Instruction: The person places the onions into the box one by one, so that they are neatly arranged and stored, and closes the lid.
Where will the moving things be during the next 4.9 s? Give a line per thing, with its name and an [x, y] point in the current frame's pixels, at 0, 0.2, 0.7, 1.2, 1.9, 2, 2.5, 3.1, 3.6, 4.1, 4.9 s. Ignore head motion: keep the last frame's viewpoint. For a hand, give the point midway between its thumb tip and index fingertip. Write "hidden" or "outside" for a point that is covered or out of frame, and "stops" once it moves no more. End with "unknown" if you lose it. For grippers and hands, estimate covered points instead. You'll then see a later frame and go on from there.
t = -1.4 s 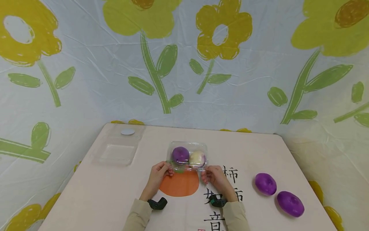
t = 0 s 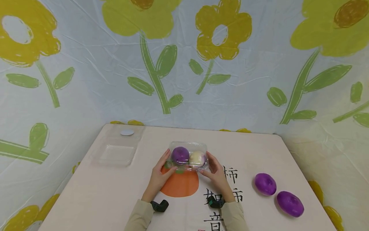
closed clear box with purple and pale onions: [188, 157] [188, 156] [188, 151] [189, 144] [190, 136] stops
left hand: [173, 161] [174, 160] [174, 155] [175, 148] [176, 140] [176, 138] [177, 136] [176, 135] [171, 142] [159, 155] [94, 157]
right hand: [205, 163] [204, 162] [204, 157] [204, 149] [204, 141] [204, 140] [204, 137] [206, 137] [213, 137] [210, 144] [149, 163]

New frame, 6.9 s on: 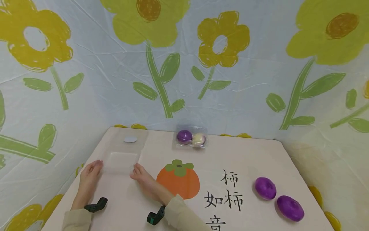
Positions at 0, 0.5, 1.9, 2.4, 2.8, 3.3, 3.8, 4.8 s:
open clear clamshell box with white label: [124, 153] [128, 164] [165, 179] [179, 181] [186, 181] [189, 181] stops
left hand: [99, 162] [101, 173] [144, 196] [160, 199] [168, 198] [171, 196] [170, 195] [172, 186]
right hand: [133, 171] [138, 185] [189, 196] [207, 197] [216, 195] [216, 194] [211, 200] [213, 192]

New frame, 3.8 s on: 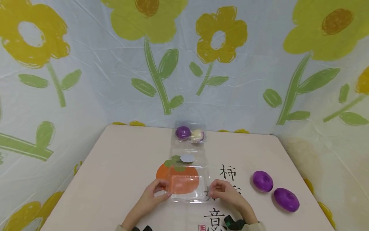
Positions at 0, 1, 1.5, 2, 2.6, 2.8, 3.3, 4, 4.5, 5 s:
smaller purple onion: [263, 181] [263, 181] [263, 181] [263, 181] [261, 177] [256, 176] [255, 175] [254, 172] [249, 167] [241, 164]
left hand: [170, 191] [172, 181] stops
right hand: [211, 194] [212, 186] [221, 174] [262, 164] [261, 172] [256, 172] [256, 173] [256, 171] [250, 164] [241, 162]

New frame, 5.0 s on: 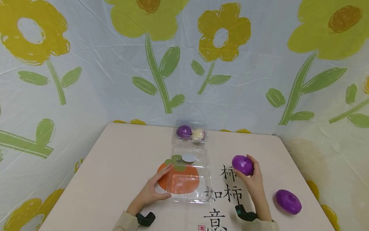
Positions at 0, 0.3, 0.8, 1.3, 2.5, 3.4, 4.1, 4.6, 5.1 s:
smaller purple onion: [243, 165] [236, 164] [222, 165] [205, 169] [180, 181] stops
right hand: [243, 163] [236, 163] [221, 164] [203, 168] [178, 184] [183, 185] [182, 182] [193, 180] [231, 174]

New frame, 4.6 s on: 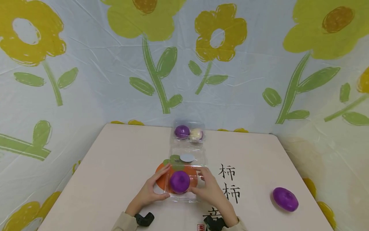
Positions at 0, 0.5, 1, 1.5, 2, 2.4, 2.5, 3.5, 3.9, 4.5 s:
larger purple onion: [285, 199] [285, 199] [285, 199] [285, 199] [285, 198] [285, 198] [285, 197] [272, 181] [261, 174] [248, 169]
right hand: [191, 180] [229, 173] [279, 177] [292, 188] [287, 194] [287, 193] [286, 192] [272, 176] [260, 170] [247, 166]

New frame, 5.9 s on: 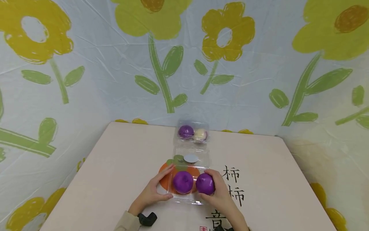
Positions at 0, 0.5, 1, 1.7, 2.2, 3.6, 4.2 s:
larger purple onion: [206, 184] [202, 187] [201, 188] stops
right hand: [203, 184] [198, 186] [197, 185] [198, 188] [196, 191] [211, 167] [211, 167]

